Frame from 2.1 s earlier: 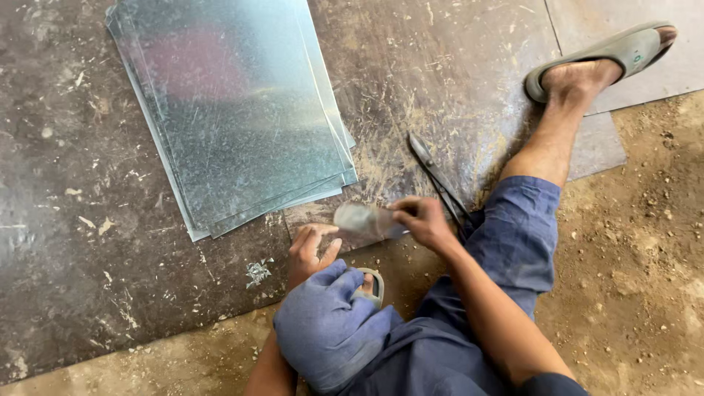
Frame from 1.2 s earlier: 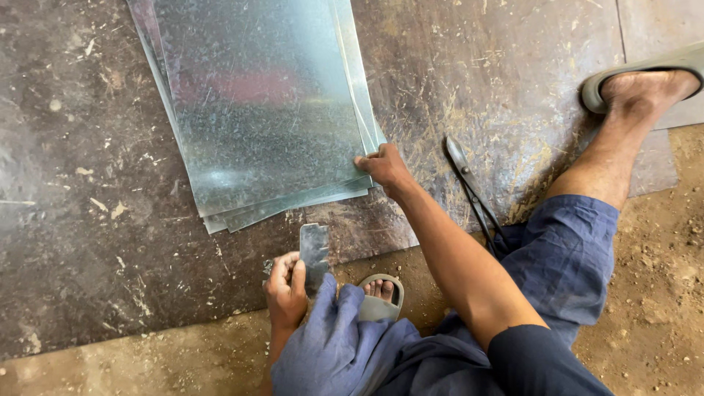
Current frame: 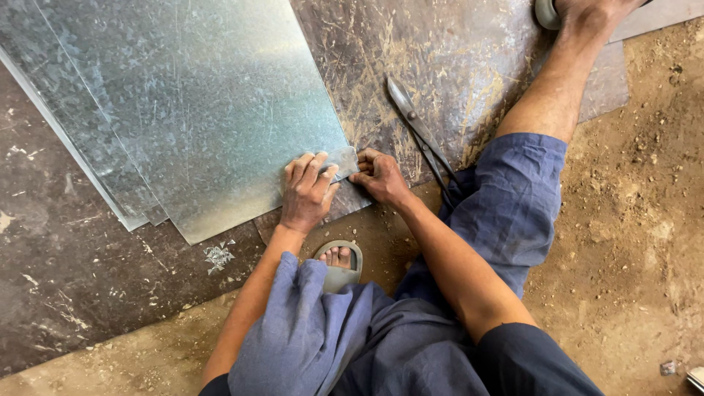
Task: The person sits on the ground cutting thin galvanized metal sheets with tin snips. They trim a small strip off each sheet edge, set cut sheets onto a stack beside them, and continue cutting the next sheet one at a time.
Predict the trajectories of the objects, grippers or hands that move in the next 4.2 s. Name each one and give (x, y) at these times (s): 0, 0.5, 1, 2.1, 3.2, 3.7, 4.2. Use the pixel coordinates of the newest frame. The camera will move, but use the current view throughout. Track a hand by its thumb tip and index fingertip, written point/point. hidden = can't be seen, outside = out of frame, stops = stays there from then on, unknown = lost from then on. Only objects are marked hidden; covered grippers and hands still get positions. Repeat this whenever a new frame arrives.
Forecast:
galvanized metal sheet: (192, 99) (194, 104) (191, 107) (171, 99) (184, 101) stops
small notched metal template: (330, 167) (329, 168) (328, 169) (303, 191) (314, 163) stops
long-handled tin snips: (422, 137) (422, 137) (422, 137) (422, 137) (377, 210) (371, 202) (372, 199)
left hand: (335, 182)/(334, 166) (333, 184)/(333, 168) (333, 185)/(334, 169) (317, 186)/(316, 175) (329, 155)/(336, 150) (326, 159)/(330, 152) (326, 157)/(330, 152)
right hand: (350, 177)/(351, 163) (351, 177)/(351, 165) (351, 177)/(353, 165) (344, 186)/(351, 184) (384, 254)/(377, 258) (378, 247)/(384, 253) (381, 243)/(392, 256)

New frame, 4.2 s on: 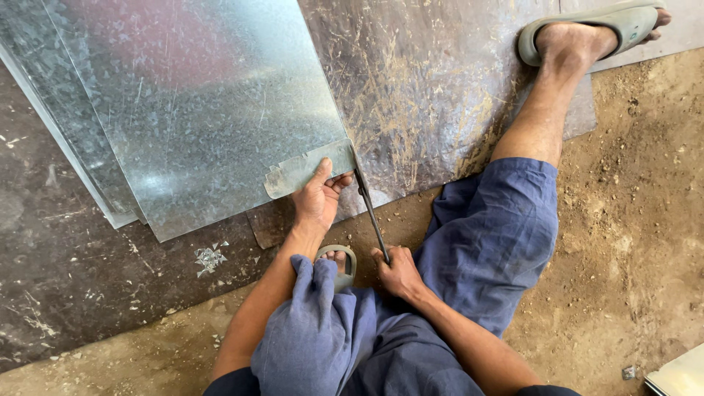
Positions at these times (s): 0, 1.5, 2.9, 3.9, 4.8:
galvanized metal sheet: (198, 97) (139, 121) (202, 116) (200, 114) (191, 88)
small notched metal template: (309, 169) (217, 195) (198, 173) stops
long-handled tin snips: (368, 206) (370, 205) (323, 192) (307, 189) (409, 162)
left hand: (325, 163)/(328, 159) (252, 208)/(254, 192) (216, 192)/(224, 208) (215, 192)/(224, 205) (200, 182)/(216, 202)
right hand: (373, 249)/(383, 262) (393, 245)/(385, 236) (353, 195)/(361, 188) (342, 184)/(370, 179) (407, 199)/(425, 201)

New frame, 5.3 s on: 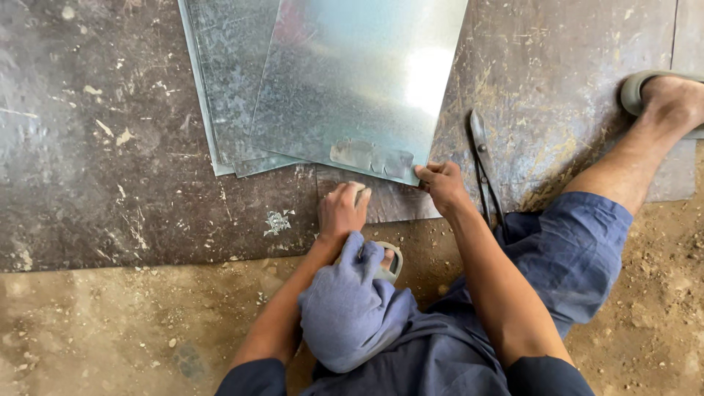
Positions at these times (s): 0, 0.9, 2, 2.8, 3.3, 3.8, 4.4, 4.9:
galvanized metal sheet: (357, 72) (357, 64) (329, 75) (331, 89) stops
small notched metal template: (372, 158) (385, 203) (393, 203) (395, 174) (399, 180) stops
left hand: (371, 191)/(361, 184) (380, 219)/(385, 197) (373, 193)/(381, 200) (383, 180)/(390, 161) (392, 198)/(400, 183) stops
right hand: (411, 163)/(407, 169) (412, 166)/(404, 169) (413, 173)/(408, 175) (417, 194)/(416, 182) (414, 195)/(415, 186) (415, 195)/(416, 190) stops

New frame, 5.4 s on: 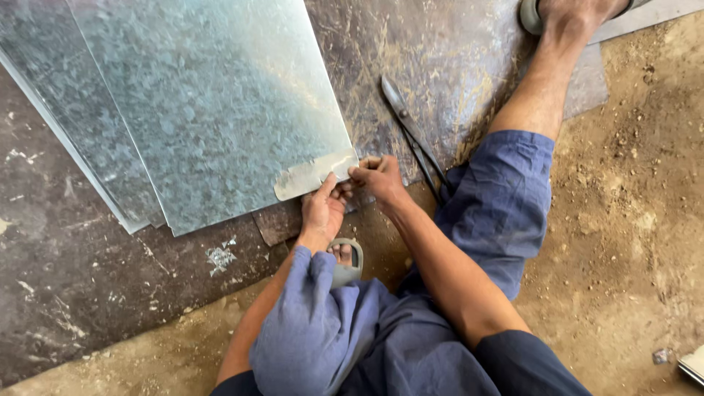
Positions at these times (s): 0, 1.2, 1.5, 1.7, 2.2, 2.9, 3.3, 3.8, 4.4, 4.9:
galvanized metal sheet: (211, 97) (208, 90) (209, 94) (209, 93) (209, 93) (210, 97) (211, 94) (160, 124) (177, 142) (177, 149)
small notched metal template: (316, 175) (315, 157) (314, 157) (314, 157) (313, 156) (299, 150) (296, 149) (178, 195) (170, 211) (163, 214)
long-handled tin snips: (412, 136) (379, 199) (374, 203) (373, 198) (374, 196) (374, 203) (378, 208) (349, 229) (307, 205) (301, 206)
left hand: (333, 173)/(337, 169) (333, 158)/(334, 148) (332, 158)/(334, 149) (333, 158)/(335, 149) (332, 157)/(336, 150) (309, 149)/(333, 145) (322, 150)/(327, 144) (224, 203)/(216, 195) (215, 216)/(215, 213) (213, 215)/(213, 212)
right hand: (349, 170)/(352, 175) (385, 251)/(376, 259) (382, 252)/(373, 259) (380, 247)/(378, 254) (380, 241)/(396, 262) (375, 231)/(385, 251) (387, 243)/(376, 247) (393, 256)/(385, 243) (351, 199)/(352, 193) (342, 197)/(366, 191)

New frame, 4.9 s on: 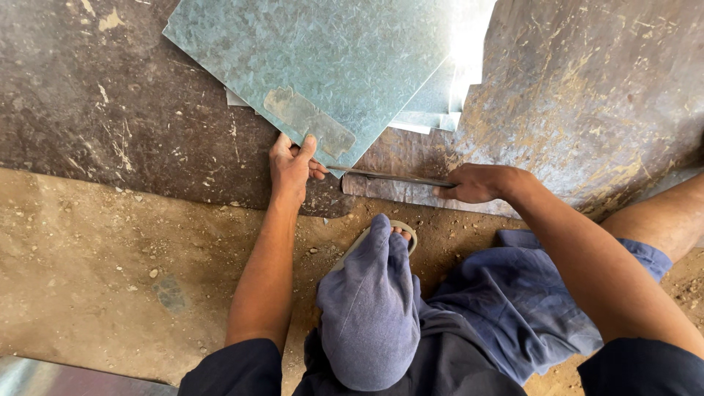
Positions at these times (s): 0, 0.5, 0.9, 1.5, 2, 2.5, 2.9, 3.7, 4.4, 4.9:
galvanized metal sheet: (319, 53) (325, 45) (329, 31) outside (378, 11) outside (424, 0) outside outside outside
small notched metal template: (310, 121) (315, 125) (322, 134) (373, 144) (373, 144) (439, 169) (518, 212) (470, 221) (485, 222) (482, 219)
long-handled tin snips: (394, 177) (400, 190) (465, 202) (556, 183) stops
left hand: (312, 136)/(310, 132) (312, 136)/(310, 134) (315, 137)/(305, 136) (359, 172)/(342, 152) (295, 113)/(295, 110) (340, 146)/(345, 144) (378, 154)/(373, 158) (346, 121)/(339, 126) (316, 95)/(316, 93) (314, 97)/(318, 90)
right hand: (432, 191)/(450, 196) (424, 205)/(447, 214) (470, 234)/(462, 246) (408, 145)/(383, 153) (397, 159)/(395, 165) (406, 175)/(418, 146) (477, 191)/(477, 193) (467, 187)/(473, 199) stops

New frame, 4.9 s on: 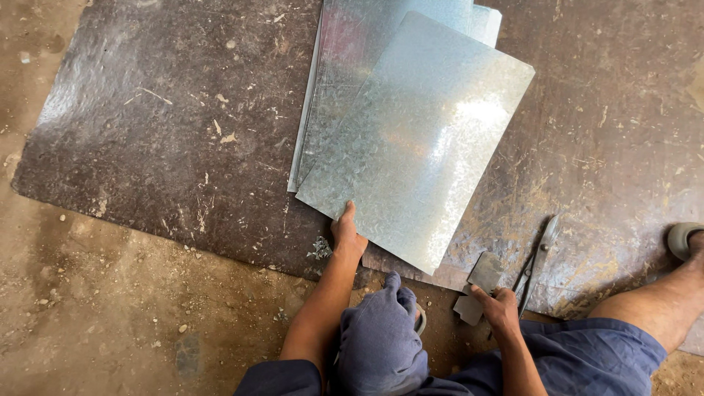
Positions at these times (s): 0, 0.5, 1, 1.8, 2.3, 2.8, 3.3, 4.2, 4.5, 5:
galvanized metal sheet: (418, 141) (417, 140) (415, 141) (416, 140) (251, 84) (219, 114) (178, 83) (191, 99) stops
small notched metal template: (479, 288) (480, 287) (481, 288) (480, 289) (479, 292) (481, 294) (471, 268) hidden hidden (354, 220)
galvanized metal sheet: (357, 55) (357, 55) (357, 55) (357, 55) (357, 55) (357, 55) (357, 55) (389, 101) (375, 136) (362, 130)
left hand: (351, 196)/(354, 194) (353, 197)/(349, 202) (352, 196)/(348, 202) (354, 197)/(350, 201) (231, 145)/(226, 164) (214, 197)/(245, 173) (178, 159)/(170, 132) (384, 197)/(372, 155) (389, 218)/(384, 197) (364, 200)/(362, 204)
right hand: (474, 287)/(477, 299) (473, 286)/(481, 304) (472, 285)/(480, 301) (472, 286)/(478, 300) (474, 287)/(479, 298) (474, 291)/(478, 300) (457, 255)/(465, 268) (438, 248)/(443, 259) unknown

